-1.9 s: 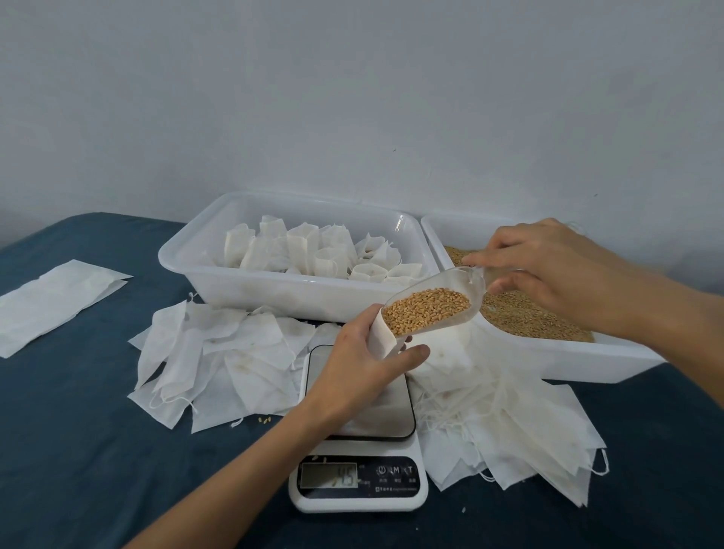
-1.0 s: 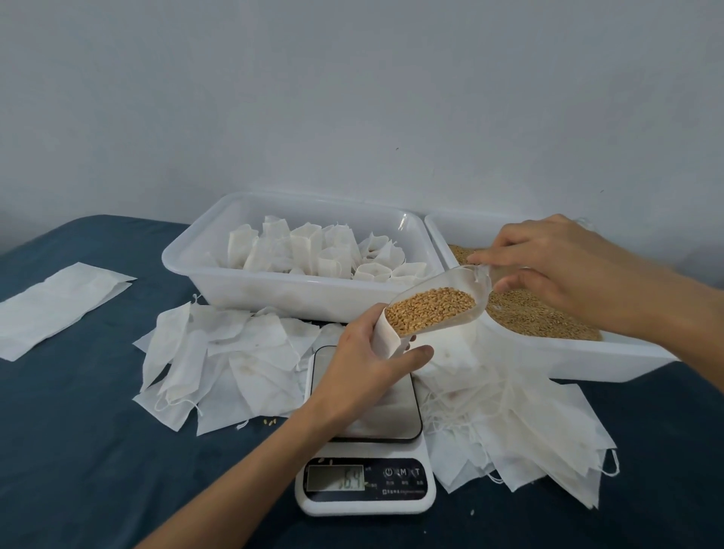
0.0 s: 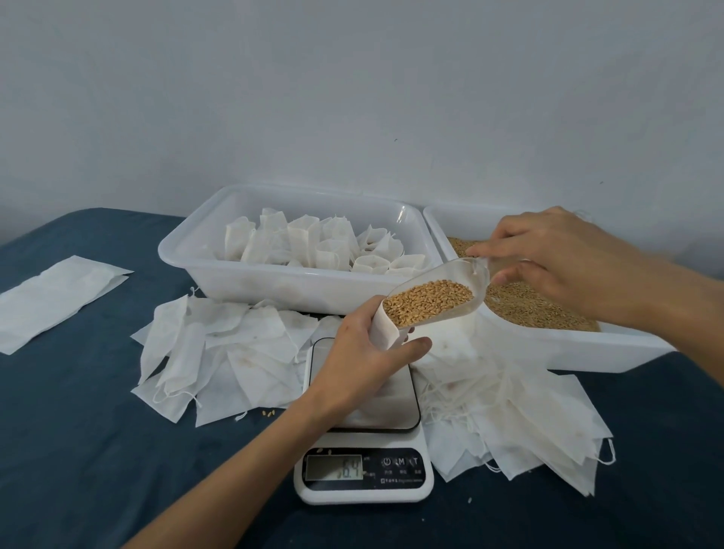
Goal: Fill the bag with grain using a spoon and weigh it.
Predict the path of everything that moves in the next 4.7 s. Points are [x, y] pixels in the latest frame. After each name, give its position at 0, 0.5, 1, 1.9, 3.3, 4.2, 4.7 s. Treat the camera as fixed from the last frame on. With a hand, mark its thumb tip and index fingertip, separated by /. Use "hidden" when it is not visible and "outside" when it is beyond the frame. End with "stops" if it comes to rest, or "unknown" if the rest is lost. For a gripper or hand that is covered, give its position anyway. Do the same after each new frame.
clear plastic scoop: [446, 292] [446, 290] [445, 290] [444, 291] [440, 292] [465, 288] [530, 297]
white drawstring bag: [386, 333] [385, 334] [384, 334] [383, 334] [378, 331] [370, 338] [380, 340]
left hand: [426, 337]/[418, 314] [425, 338]/[416, 313] [425, 338]/[414, 315] [422, 337]/[412, 317] [417, 333]/[408, 313] [400, 309]/[397, 312] [390, 283]/[398, 305]
right hand: [495, 277]/[465, 256] [494, 275]/[466, 255] [494, 273]/[463, 255] [493, 274]/[463, 255] [490, 276]/[463, 259] [509, 299]/[499, 288] [564, 315]/[573, 313]

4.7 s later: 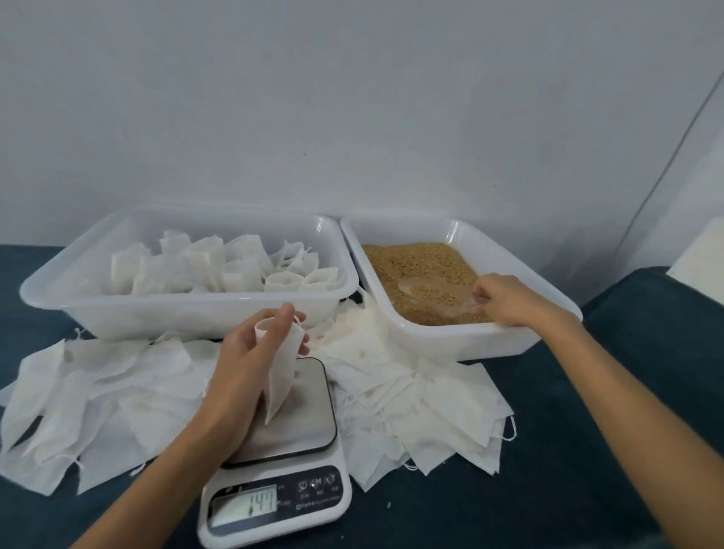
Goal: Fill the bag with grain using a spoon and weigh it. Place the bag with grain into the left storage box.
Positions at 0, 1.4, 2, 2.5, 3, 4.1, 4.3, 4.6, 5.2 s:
white drawstring bag: [281, 362] [279, 250] [270, 247] stops
white drawstring bag: [356, 334] [356, 334] [356, 334] [374, 347] [327, 343] [313, 319] [336, 320] [347, 334] [350, 323]
left hand: [290, 301]/[306, 321] [274, 249]/[278, 254] [385, 386]/[375, 357] [361, 362]/[359, 363] [285, 336]/[276, 344] [305, 309]/[302, 312] [320, 302]/[323, 312] [325, 304]/[334, 312] [336, 292]/[341, 309]
right hand: [469, 309]/[476, 307] [383, 272]/[369, 280] [416, 257]/[392, 263] [414, 260]/[389, 265] [410, 262]/[388, 271] [312, 340]/[322, 316] [323, 330]/[335, 300] [347, 308]/[339, 299] [345, 307]/[344, 290]

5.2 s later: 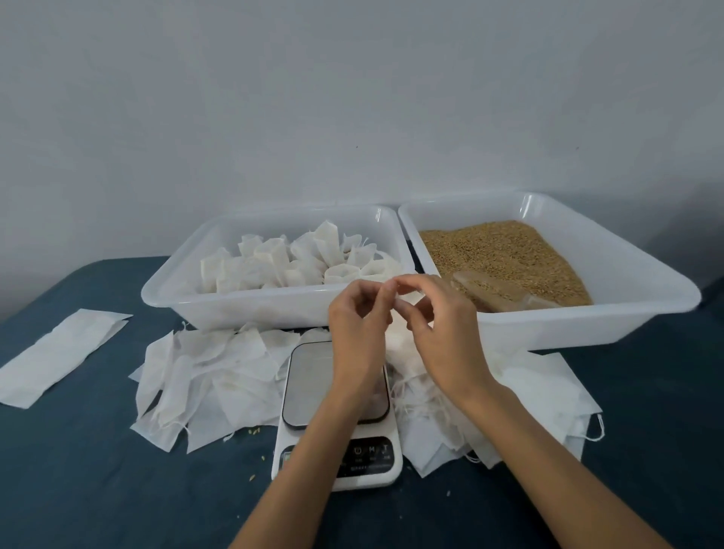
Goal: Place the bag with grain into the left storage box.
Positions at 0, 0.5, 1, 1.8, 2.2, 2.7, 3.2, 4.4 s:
white drawstring bag: [398, 314] [361, 314] [342, 325] [332, 339] [348, 304] [349, 310] [349, 314] [323, 352]
left hand: [387, 282]/[393, 300] [378, 312]/[369, 304] [352, 312]/[336, 285] [355, 319]/[359, 332] [349, 323]/[350, 318] [353, 323]/[354, 301] [340, 319]/[343, 297] [358, 356]/[362, 309]
right hand: [395, 297]/[393, 280] [388, 306]/[383, 285] [376, 316]/[382, 307] [362, 328]/[352, 326] [381, 310]/[384, 303] [395, 302]/[402, 296] [385, 303]/[390, 318] [423, 273]/[399, 281]

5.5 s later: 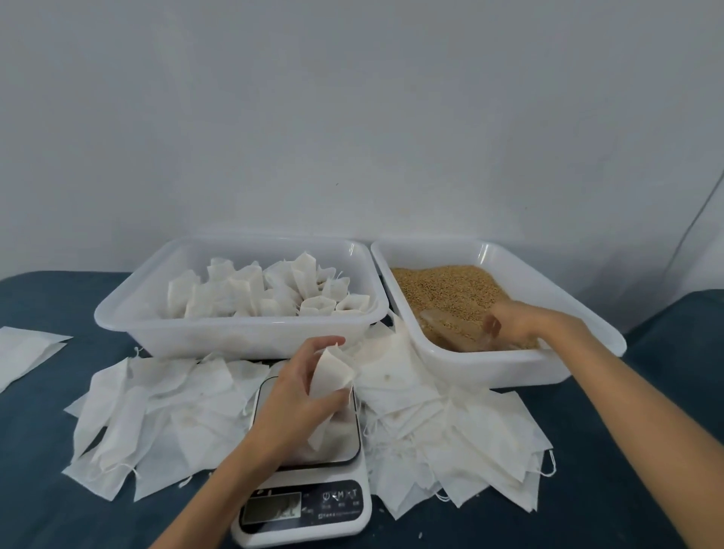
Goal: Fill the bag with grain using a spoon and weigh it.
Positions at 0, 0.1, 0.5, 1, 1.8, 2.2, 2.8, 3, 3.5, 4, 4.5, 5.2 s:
clear plastic scoop: [458, 331] [459, 331] [494, 316] [513, 306] [500, 319] [512, 325] [465, 330] [430, 316] [425, 288] [410, 275] [362, 309] [365, 320]
white drawstring bag: [329, 386] [332, 384] [338, 377] [239, 372] [284, 388] [340, 368] [320, 338] [318, 348] [309, 351] [317, 352] [314, 355] [321, 368]
left hand: [350, 394]/[345, 342] [353, 392]/[348, 342] [358, 377]/[354, 347] [261, 368]/[255, 345] [313, 381]/[299, 360] [358, 371]/[352, 350] [343, 340]/[334, 306] [338, 348]/[332, 314] [332, 349]/[326, 332] [349, 352]/[337, 336] [345, 353]/[337, 345] [355, 366]/[343, 333]
right hand: [484, 351]/[485, 338] [491, 350]/[494, 346] [531, 307]/[527, 301] [562, 297]/[558, 299] [539, 321]/[542, 311] [545, 328]/[551, 313] [493, 334]/[496, 325] [446, 319]/[462, 319] [446, 302]/[455, 301] [440, 294]/[434, 282] [402, 301]/[389, 281] [399, 303]/[381, 285]

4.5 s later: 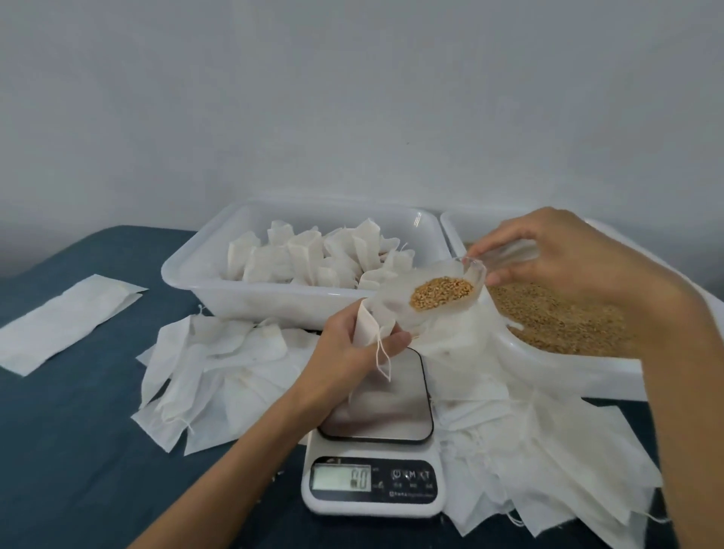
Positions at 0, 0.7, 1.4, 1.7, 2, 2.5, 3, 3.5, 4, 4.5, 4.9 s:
white drawstring bag: [372, 335] [379, 350] stops
left hand: [407, 337]/[399, 327] [418, 353]/[407, 314] [428, 365]/[411, 313] [429, 364]/[413, 316] [429, 362]/[416, 316] [421, 358]/[409, 313] stops
right hand: [482, 283]/[469, 258] [478, 285]/[459, 262] [474, 288]/[456, 265] [476, 283]/[453, 259] [476, 280]/[454, 255] stops

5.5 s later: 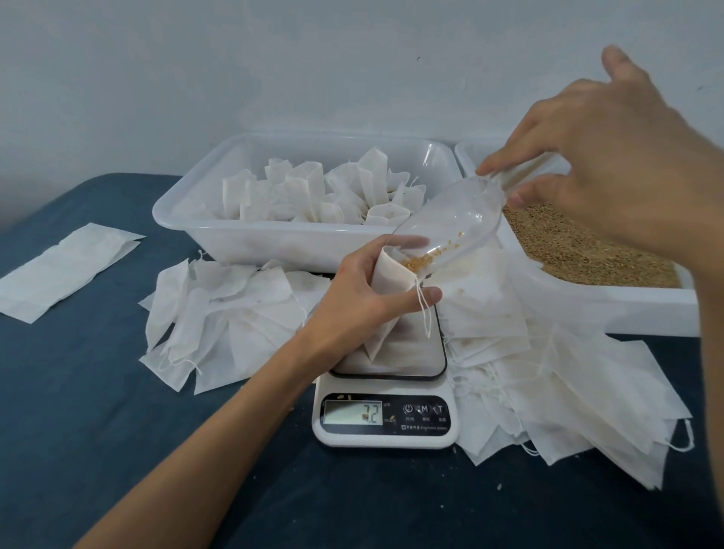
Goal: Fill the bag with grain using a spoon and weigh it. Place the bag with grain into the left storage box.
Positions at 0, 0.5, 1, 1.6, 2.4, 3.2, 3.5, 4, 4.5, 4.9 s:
clear plastic scoop: [457, 222] [456, 222] [456, 220] [456, 222] [459, 210] [566, 251] stops
white drawstring bag: [391, 289] [389, 289] [389, 288] [389, 289] [392, 294] [414, 242] [364, 172] [393, 154] stops
white drawstring bag: hidden hidden hidden hidden hidden [474, 277] [474, 277] [474, 277] [475, 276] [460, 265]
left hand: [438, 292]/[427, 247] [434, 290]/[425, 248] [436, 283]/[426, 244] [435, 290]/[421, 243] [431, 295]/[419, 245] [404, 224]/[404, 219] [366, 146]/[369, 145] [409, 203]/[414, 188] [465, 287]/[464, 288] [428, 265]/[427, 274]
right hand: [500, 192]/[476, 165] [501, 190]/[479, 163] [500, 189]/[478, 160] [500, 194]/[478, 165] [511, 193]/[497, 163] [595, 250]/[601, 235] [523, 195]/[524, 193] [521, 199]/[521, 195] [520, 199]/[520, 196] [513, 198]/[513, 196]

